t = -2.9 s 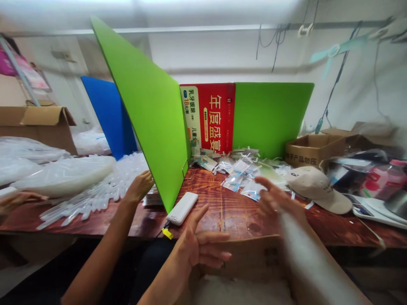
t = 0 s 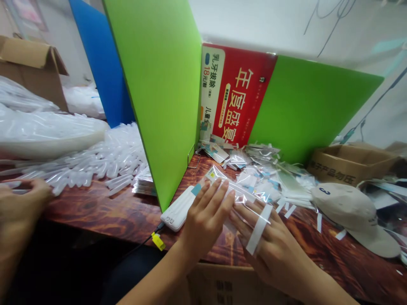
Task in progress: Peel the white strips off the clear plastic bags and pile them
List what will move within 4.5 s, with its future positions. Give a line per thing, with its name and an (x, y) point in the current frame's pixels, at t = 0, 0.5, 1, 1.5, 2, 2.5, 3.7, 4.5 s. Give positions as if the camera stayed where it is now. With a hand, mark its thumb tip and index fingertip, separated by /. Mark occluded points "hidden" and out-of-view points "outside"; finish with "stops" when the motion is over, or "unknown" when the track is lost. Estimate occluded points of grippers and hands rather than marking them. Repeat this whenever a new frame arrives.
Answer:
clear plastic bag with printed card: (230, 193) (250, 219) (254, 258) (252, 286) (247, 259) (236, 237) (242, 259) (246, 239)
white peel-off strip: (259, 229) (282, 209) (258, 198) (279, 200) (297, 203) hidden hidden hidden
left hand: (221, 208)/(236, 194) (244, 229)/(254, 204) (249, 224)/(257, 212) (254, 231)/(258, 219) (242, 217)/(242, 212) (229, 203)/(227, 199) (232, 212)/(231, 214) (246, 238)/(234, 196)
right hand: (248, 239)/(225, 216) (259, 230)/(244, 222) (258, 219)/(249, 216) (250, 218)/(245, 217) (311, 194)/(311, 201) outside (272, 221)/(260, 216) (258, 218)/(255, 193)

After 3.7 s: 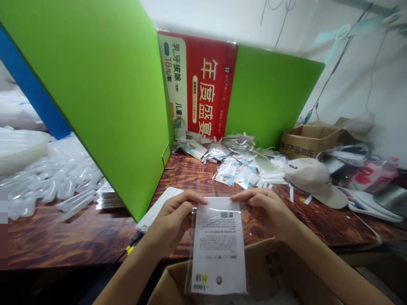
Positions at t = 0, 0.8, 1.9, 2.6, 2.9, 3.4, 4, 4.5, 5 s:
clear plastic bag with printed card: (218, 246) (224, 226) hidden hidden hidden hidden hidden hidden hidden
clear plastic bag with printed card: hidden hidden (230, 170) (224, 171) (224, 171) (195, 196) (188, 194) (189, 194) (196, 207)
white peel-off strip: hidden hidden hidden hidden hidden (206, 198) (203, 190) (210, 192) (231, 208)
left hand: (204, 203)/(204, 206) (223, 225)/(211, 188) (213, 198)/(216, 194) (213, 196)/(212, 193) (211, 198)/(203, 185) (207, 207)/(197, 179) (183, 198)/(194, 175) (180, 201)/(191, 176) (188, 210)/(201, 185)
right hand: (244, 202)/(233, 201) (232, 203)/(229, 181) (276, 160)/(259, 163) (229, 173)/(232, 170) (232, 161)/(235, 162) (219, 184)/(216, 189) (212, 208)/(189, 202) (213, 208)/(190, 200) (219, 213)/(187, 201)

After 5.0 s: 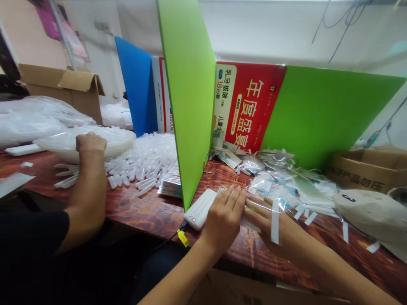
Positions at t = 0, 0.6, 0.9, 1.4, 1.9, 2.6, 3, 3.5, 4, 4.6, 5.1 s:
clear plastic bag with printed card: (245, 210) (251, 213) (259, 223) (267, 257) (265, 236) (251, 232) (255, 233) (255, 232) (264, 242) (257, 213) (276, 265)
white peel-off strip: (275, 221) (271, 215) (265, 190) (286, 195) (307, 200) hidden hidden hidden hidden hidden hidden
left hand: (232, 212)/(245, 191) (238, 213)/(250, 193) (262, 220)/(262, 214) (260, 213)/(262, 202) (251, 202)/(249, 197) (242, 200)/(241, 196) (245, 199)/(243, 194) (242, 197)/(244, 192) (241, 202)/(245, 203) (253, 212)/(235, 183) (262, 272)/(253, 207)
right hand: (261, 222)/(235, 203) (261, 217)/(241, 205) (264, 205)/(255, 204) (256, 201)/(251, 200) (311, 177)/(309, 183) outside (263, 201)/(270, 205) (268, 199)/(262, 194) (281, 205)/(272, 203) (282, 199)/(273, 191) (264, 217)/(260, 208)

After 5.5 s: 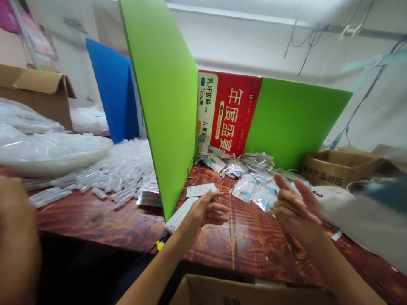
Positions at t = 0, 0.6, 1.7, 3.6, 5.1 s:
clear plastic bag with printed card: (202, 190) (201, 191) (217, 207) (223, 219) (245, 255)
white peel-off strip: hidden hidden (245, 225) (249, 226) (243, 203)
left hand: (214, 190)/(223, 196) (198, 188)/(204, 194) (219, 215)/(234, 203) (224, 223)/(240, 212) (238, 220)/(242, 215)
right hand: (289, 179)/(272, 180) (211, 207)/(211, 203) (236, 219)/(239, 204) unknown

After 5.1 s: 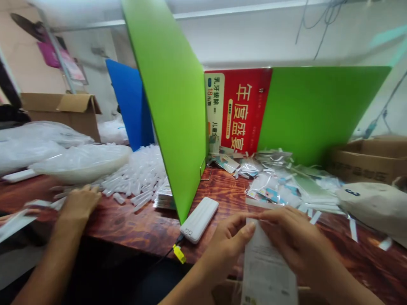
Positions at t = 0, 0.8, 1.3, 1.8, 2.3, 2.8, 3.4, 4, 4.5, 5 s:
clear plastic bag with printed card: (268, 267) (268, 280) (257, 266) (245, 231) (257, 262) (259, 272) (262, 245) (391, 300) hidden hidden
left hand: (257, 224)/(260, 218) (267, 247)/(270, 235) (253, 231)/(253, 220) (234, 200)/(231, 197) (249, 217)/(244, 209) (241, 220)/(241, 217) (258, 228)/(242, 201) (251, 217)/(253, 213) (250, 208)/(252, 218) (246, 208)/(250, 218)
right hand: (266, 223)/(256, 223) (265, 222)/(260, 231) unknown

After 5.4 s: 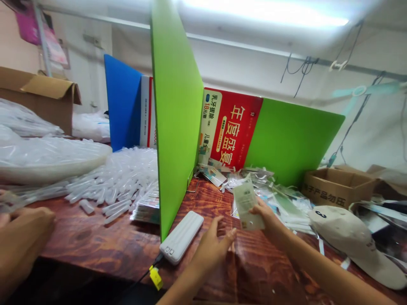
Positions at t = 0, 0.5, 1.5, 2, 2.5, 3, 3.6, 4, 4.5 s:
clear plastic bag with printed card: (248, 206) (246, 230) (241, 229) (238, 245) (248, 262) (250, 274) outside (243, 300) (226, 251)
white peel-off strip: hidden hidden (265, 255) (266, 257) (272, 264) (261, 228) (277, 230) (286, 231) hidden
left hand: (237, 227)/(230, 220) (247, 243)/(252, 231) (223, 238)/(236, 219) (225, 239)/(235, 221) (240, 263)/(247, 233) (248, 260)/(264, 248) (250, 265)/(259, 259) (238, 251)/(240, 237) (217, 219)/(215, 213)
right hand: (248, 207)/(243, 201) (259, 249)/(264, 223) (249, 267)/(230, 242) (247, 270)/(230, 245) (254, 271)/(236, 256) (258, 256)/(245, 246) (252, 248)/(243, 251) (299, 220)/(294, 231) outside

